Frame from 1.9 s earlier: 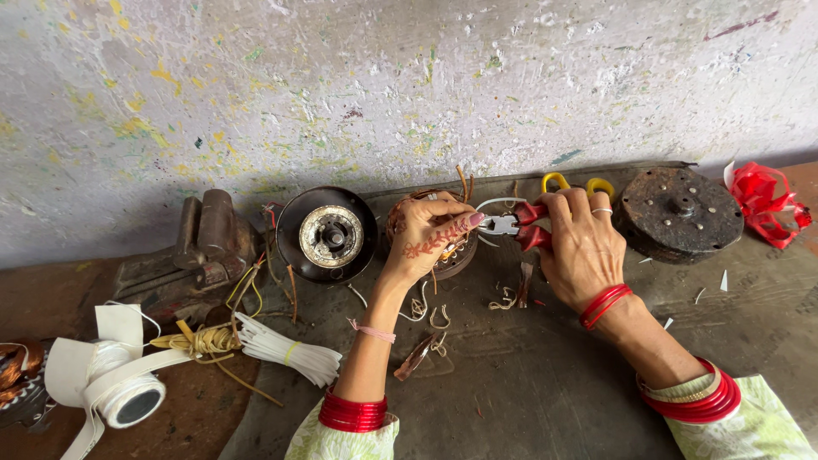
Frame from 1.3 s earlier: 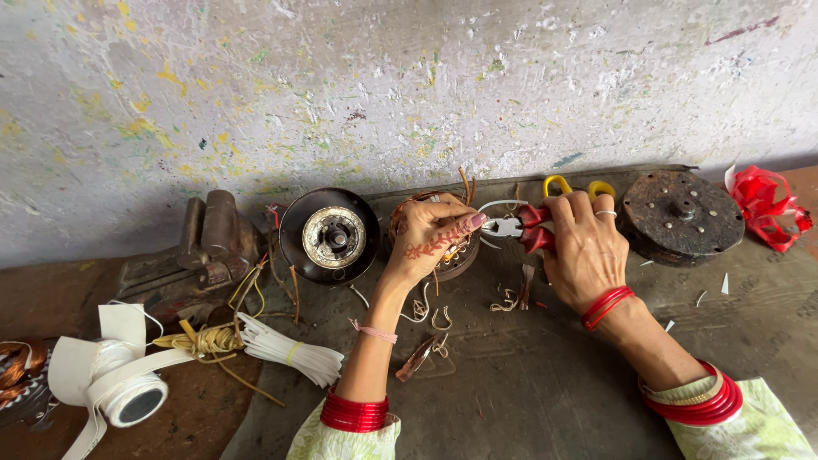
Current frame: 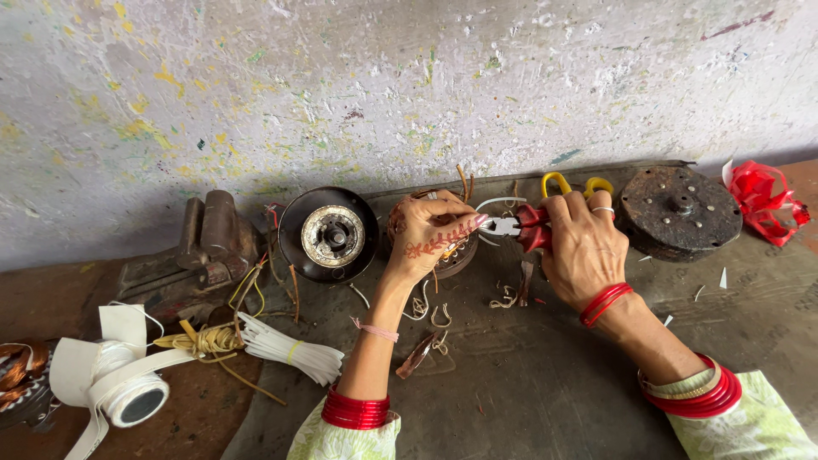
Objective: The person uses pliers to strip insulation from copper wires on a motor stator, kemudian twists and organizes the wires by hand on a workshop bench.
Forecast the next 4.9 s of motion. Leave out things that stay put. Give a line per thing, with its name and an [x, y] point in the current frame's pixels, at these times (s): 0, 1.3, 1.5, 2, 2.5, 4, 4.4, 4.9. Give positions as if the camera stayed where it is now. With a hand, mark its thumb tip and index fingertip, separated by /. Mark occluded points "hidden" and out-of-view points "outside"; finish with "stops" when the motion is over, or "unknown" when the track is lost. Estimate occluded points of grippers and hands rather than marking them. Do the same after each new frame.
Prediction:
right hand: [550, 243]/[548, 206] [546, 238]/[549, 195] stops

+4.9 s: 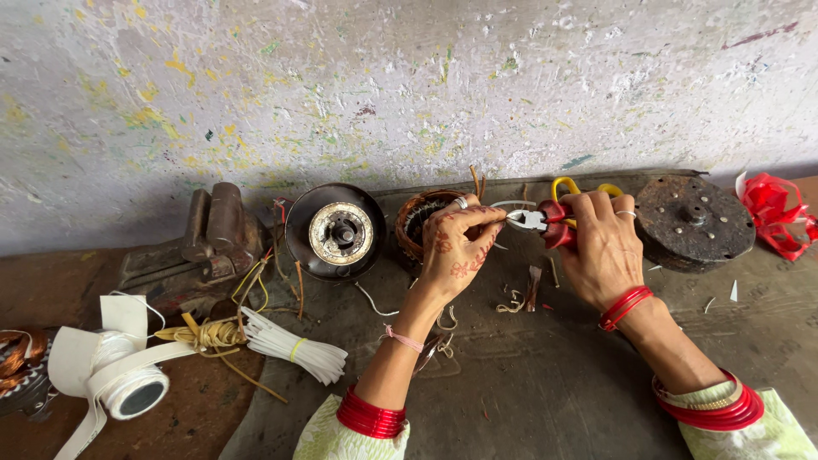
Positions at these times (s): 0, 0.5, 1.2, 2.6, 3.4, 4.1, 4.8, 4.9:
red-handled pliers: [551, 222] [553, 219] [547, 252] [590, 262] stops
left hand: [498, 224]/[502, 211] [499, 225]/[499, 209] [488, 214]/[487, 205] [480, 253]/[479, 225] [488, 240]/[481, 228] [497, 226]/[490, 216] [487, 263]/[479, 213] [487, 262]/[479, 214]
right hand: [561, 239]/[565, 199] [569, 238]/[569, 200] [547, 272]/[571, 212] [505, 237]/[518, 235] [520, 229]/[526, 223] [488, 240]/[495, 225] [489, 242]/[488, 229] [489, 241]/[487, 230]

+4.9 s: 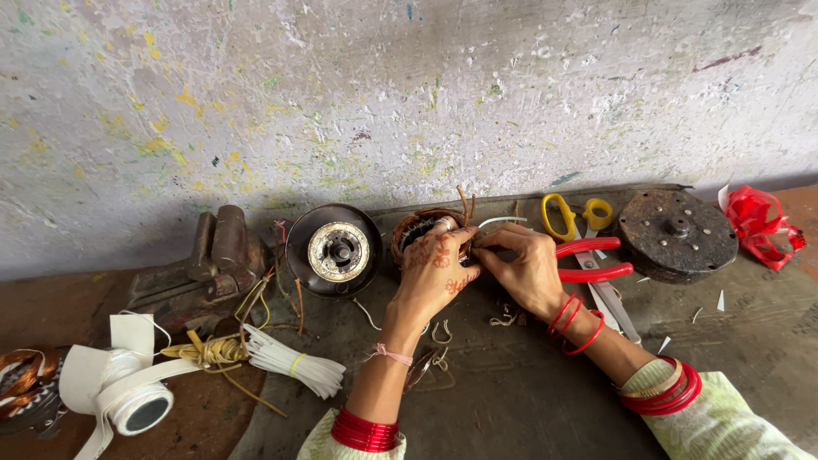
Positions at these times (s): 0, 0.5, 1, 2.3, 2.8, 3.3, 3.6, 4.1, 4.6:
brown insulation sleeve piece: hidden hidden hidden [596, 188] [532, 256] [475, 317] stops
left hand: [480, 272]/[472, 227] [480, 271]/[476, 230] [480, 271]/[476, 232] [483, 240]/[479, 233] [477, 227]/[474, 219] [429, 212]/[420, 225] [416, 205]/[414, 188] [433, 210]/[430, 210] [454, 281]/[414, 283]
right hand: [482, 252]/[480, 242] [483, 255]/[481, 245] [483, 253]/[482, 243] [561, 201]/[560, 204] [518, 254]/[515, 264] [505, 266]/[511, 269] [483, 262]/[487, 235] [482, 255]/[482, 243] [499, 245]/[502, 237]

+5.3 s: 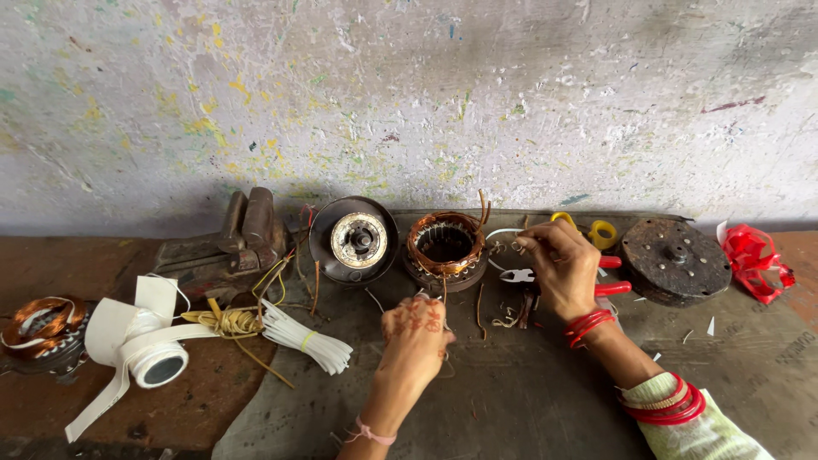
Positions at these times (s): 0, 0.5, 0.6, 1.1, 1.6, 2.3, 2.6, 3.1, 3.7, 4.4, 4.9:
copper-wound motor stator: [446, 250] [446, 250] [448, 245] [447, 247] [464, 247] stops
left hand: [452, 334]/[436, 321] [472, 268]/[447, 243] [490, 265]/[463, 234] [483, 294]/[463, 265] [440, 286]/[454, 263] [449, 282]/[447, 260] [448, 271]/[444, 258] [448, 245]/[440, 235] [469, 220]/[461, 200] [474, 234]/[474, 215] [475, 240]/[471, 227]
right hand: [522, 238]/[528, 233] [569, 210]/[573, 205] [568, 210]/[572, 203] [548, 220]/[555, 214] [516, 266]/[502, 218] [513, 266]/[505, 214] [514, 266]/[506, 217] [489, 270]/[494, 237] [499, 253]/[505, 242] [503, 252]/[506, 235] [526, 266]/[515, 259]

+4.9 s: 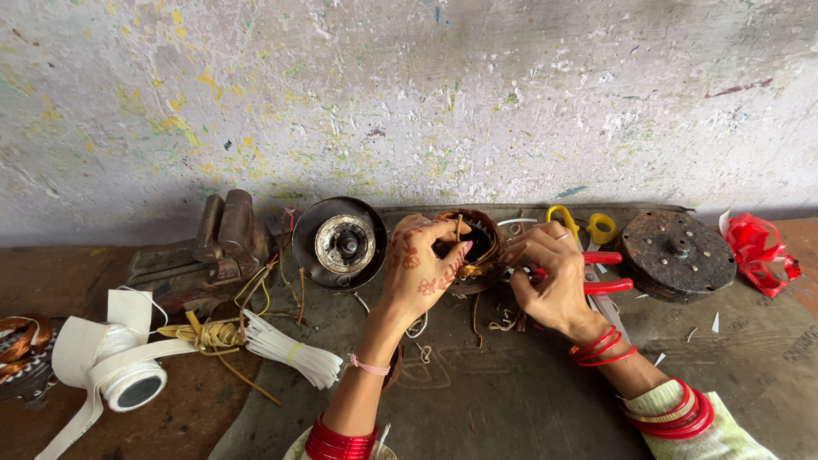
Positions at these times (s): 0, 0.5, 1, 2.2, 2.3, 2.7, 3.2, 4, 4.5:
left hand: [470, 243]/[465, 230] [484, 260]/[475, 246] [471, 244]/[470, 231] [470, 239]/[467, 225] stops
right hand: [525, 270]/[512, 262] [530, 264]/[507, 255] [513, 253]/[501, 242] [527, 232]/[526, 221] [526, 232]/[525, 221] [497, 263]/[498, 247] [497, 260]/[492, 249] [509, 246]/[505, 242] [480, 262]/[485, 233]

